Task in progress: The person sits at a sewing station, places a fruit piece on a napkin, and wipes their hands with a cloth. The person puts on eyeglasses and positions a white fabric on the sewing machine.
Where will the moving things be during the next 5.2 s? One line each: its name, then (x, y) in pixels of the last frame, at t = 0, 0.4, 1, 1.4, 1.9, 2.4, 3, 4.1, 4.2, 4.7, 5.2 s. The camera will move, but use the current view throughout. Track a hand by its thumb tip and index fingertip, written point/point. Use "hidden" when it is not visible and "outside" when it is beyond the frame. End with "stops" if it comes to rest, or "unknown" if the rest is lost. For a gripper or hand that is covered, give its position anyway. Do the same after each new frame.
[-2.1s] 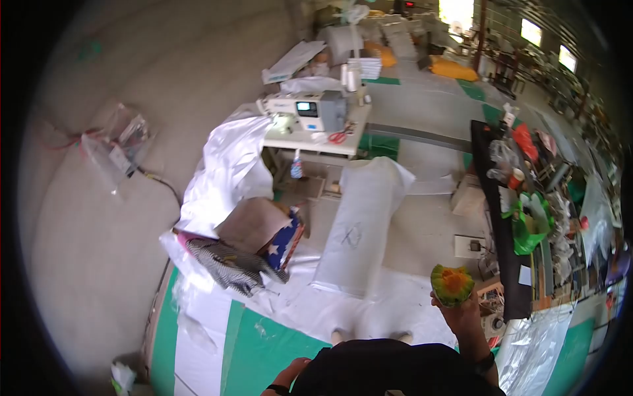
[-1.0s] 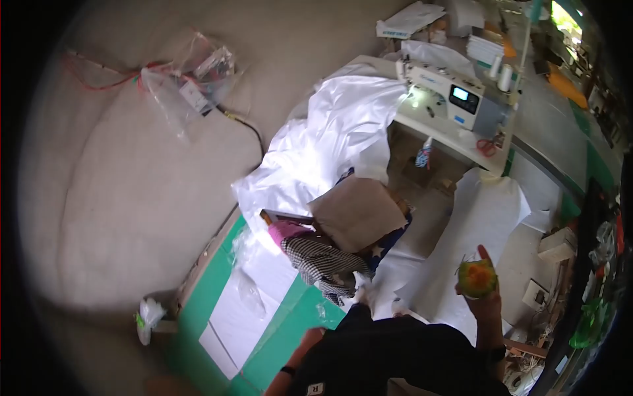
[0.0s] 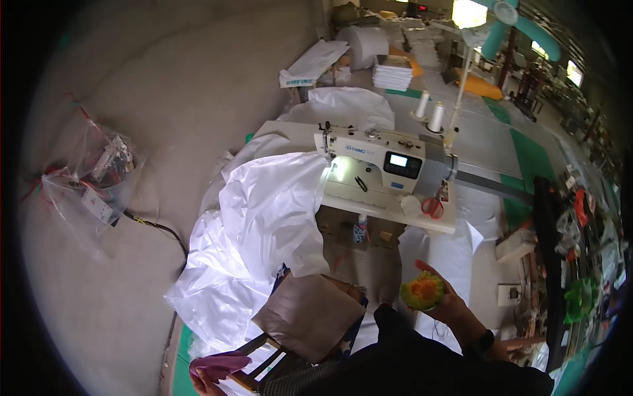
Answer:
partly eaten green melon: (422, 292) (449, 199) (477, 167) (447, 165) (441, 192) (415, 238) (381, 247) (396, 257) (387, 266) (362, 283) (407, 237)
pink-purple cloth: (218, 367) (349, 271) (381, 70) (370, 85) (355, 226) (320, 255) (320, 260) (338, 258) stops
left hand: (201, 368)/(201, 363) (312, 265)/(318, 268) (412, 85)/(425, 82) (365, 87)/(379, 88) (355, 228)/(352, 232) (319, 266)/(326, 259) (331, 270)/(328, 269) (372, 245)/(374, 240) (371, 237)/(373, 233) (369, 198)/(370, 196) (370, 199)/(371, 194)
right hand: (443, 297)/(418, 262) (466, 197)/(443, 182) (484, 162)/(474, 157) (450, 159)/(452, 159) (444, 197)/(452, 186) (423, 250)/(430, 224) (386, 265)/(404, 235) (396, 275)/(413, 245) (389, 283)/(405, 247) (359, 309)/(370, 251) (397, 255)/(425, 233)

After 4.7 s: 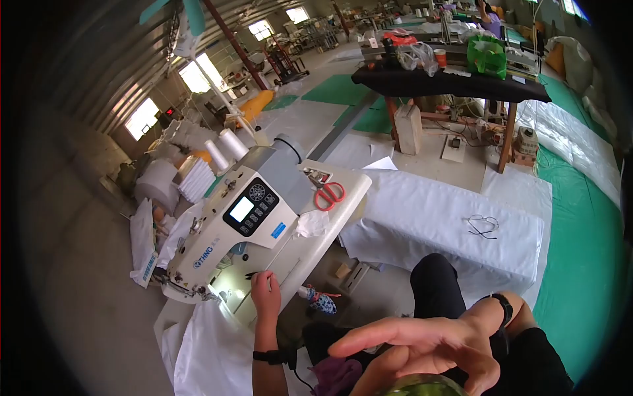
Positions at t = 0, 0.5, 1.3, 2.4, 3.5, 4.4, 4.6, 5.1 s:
partly eaten green melon: (420, 387) (343, 235) (339, 292) (331, 295) (371, 322) (387, 369) (362, 354) (322, 228)
left hand: (273, 274)/(271, 272) (278, 273)/(272, 269) (342, 315)/(318, 265) (353, 311)/(294, 282) (282, 281)/(280, 280) (258, 279)/(261, 290) stops
right hand: outside/(338, 343) (377, 274)/(351, 196) (367, 290)/(347, 252) (357, 311)/(341, 255) (394, 336)/(340, 266) outside/(328, 353) outside/(312, 339) (349, 225)/(316, 212)

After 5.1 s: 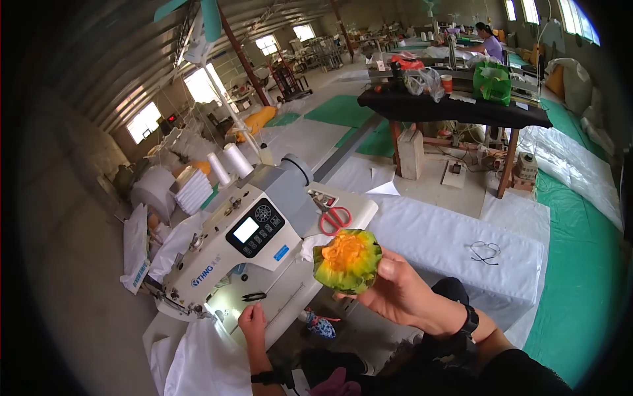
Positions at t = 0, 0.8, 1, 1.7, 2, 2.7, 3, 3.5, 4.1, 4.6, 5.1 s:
partly eaten green melon: (347, 260) (397, 299) (402, 303) (399, 287) (401, 290) (407, 289) (406, 287) (399, 272) (351, 300) (334, 315) (282, 329)
left hand: (258, 301)/(260, 313) (255, 301)/(253, 301) (255, 303)/(252, 301) (323, 358)/(310, 348) (345, 391)/(326, 379) (359, 381)/(352, 375) (358, 378)/(354, 377) (341, 353)/(326, 339) (366, 328)/(324, 290) (353, 330)/(324, 301) (282, 348)/(274, 312)
right hand: (380, 260)/(338, 242) (411, 295)/(392, 284) (416, 299)/(395, 289) (411, 283)/(393, 278) (415, 284)/(396, 280) (420, 284)/(402, 278) (419, 282)/(401, 276) (413, 271)/(393, 259) (369, 312)/(358, 282) (350, 331)/(341, 299) (355, 391)/(335, 385)

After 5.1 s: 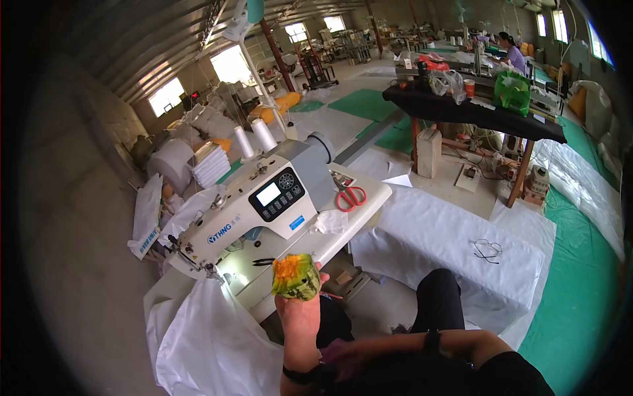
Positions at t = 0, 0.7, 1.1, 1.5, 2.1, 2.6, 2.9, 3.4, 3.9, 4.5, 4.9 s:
partly eaten green melon: (296, 276) (273, 297) (277, 294) (295, 272) (314, 277) (367, 349) (349, 315) (323, 244) (322, 254) (336, 289) (348, 299)
pink-purple cloth: (339, 356) (344, 358) (414, 330) (426, 334) (420, 331) (442, 312) (442, 311) (418, 331) (422, 325) (422, 331) (425, 331)
left hand: (294, 292)/(290, 260) (262, 318)/(276, 280) (265, 313)/(279, 278) (280, 298)/(300, 254) (279, 286)/(331, 262) (358, 374)/(400, 344) (347, 323)/(405, 288) (292, 255)/(328, 225) (305, 270)/(317, 244) (329, 306)/(336, 283) (335, 305)/(349, 288)
right hand: (348, 365)/(330, 357) (356, 345)/(355, 345) (442, 340)/(442, 331) (433, 332)/(440, 320) (415, 328)/(419, 322) (417, 326)/(422, 322) (417, 324)/(422, 320) stops

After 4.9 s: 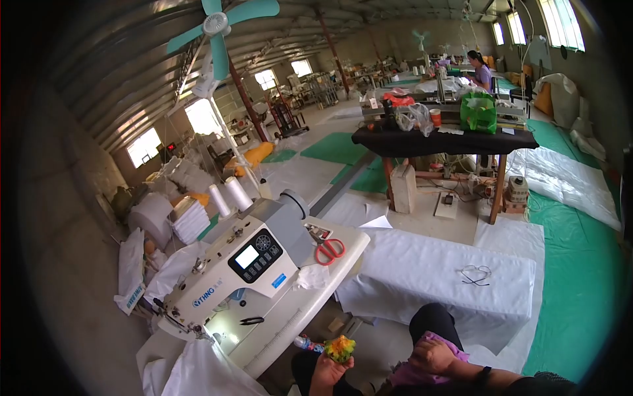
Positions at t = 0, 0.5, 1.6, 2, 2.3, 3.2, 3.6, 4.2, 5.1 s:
partly eaten green melon: (339, 349) (327, 342) (335, 344) (334, 345) (333, 345) (309, 322) (327, 350) (316, 337) (302, 321)
left hand: (328, 356)/(339, 339) (318, 350)/(330, 335) (328, 353)/(337, 338) (330, 353)/(337, 338) (329, 353)/(335, 338) (295, 346)/(309, 297) (320, 382)/(320, 316) outside (276, 334)/(308, 295)
right hand: (412, 359)/(416, 352) (410, 357)/(413, 349) (411, 355)/(414, 348) (412, 355)/(414, 348) (420, 343)/(425, 331) (408, 334)/(412, 326) (396, 345)/(396, 338) (398, 343)/(399, 337) (400, 340)/(401, 335)

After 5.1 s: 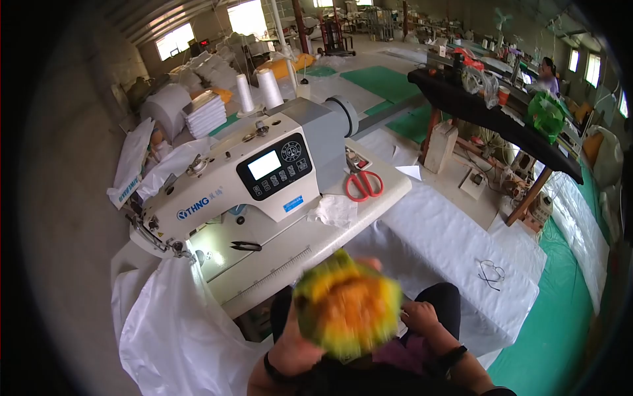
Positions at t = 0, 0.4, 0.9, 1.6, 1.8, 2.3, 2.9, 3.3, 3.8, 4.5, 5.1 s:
partly eaten green melon: (347, 305) (333, 260) (331, 258) (331, 275) (340, 285) (342, 295) (337, 297) (349, 328) outside outside (341, 308)
left hand: (305, 328)/(357, 257) (334, 301)/(315, 230) (344, 290)/(314, 232) (327, 297)/(330, 259) (347, 309)/(329, 266) (338, 316)/(327, 265) (301, 322)/(344, 273) (299, 352)/(348, 288) outside outside/(452, 388) (306, 301)/(351, 291)

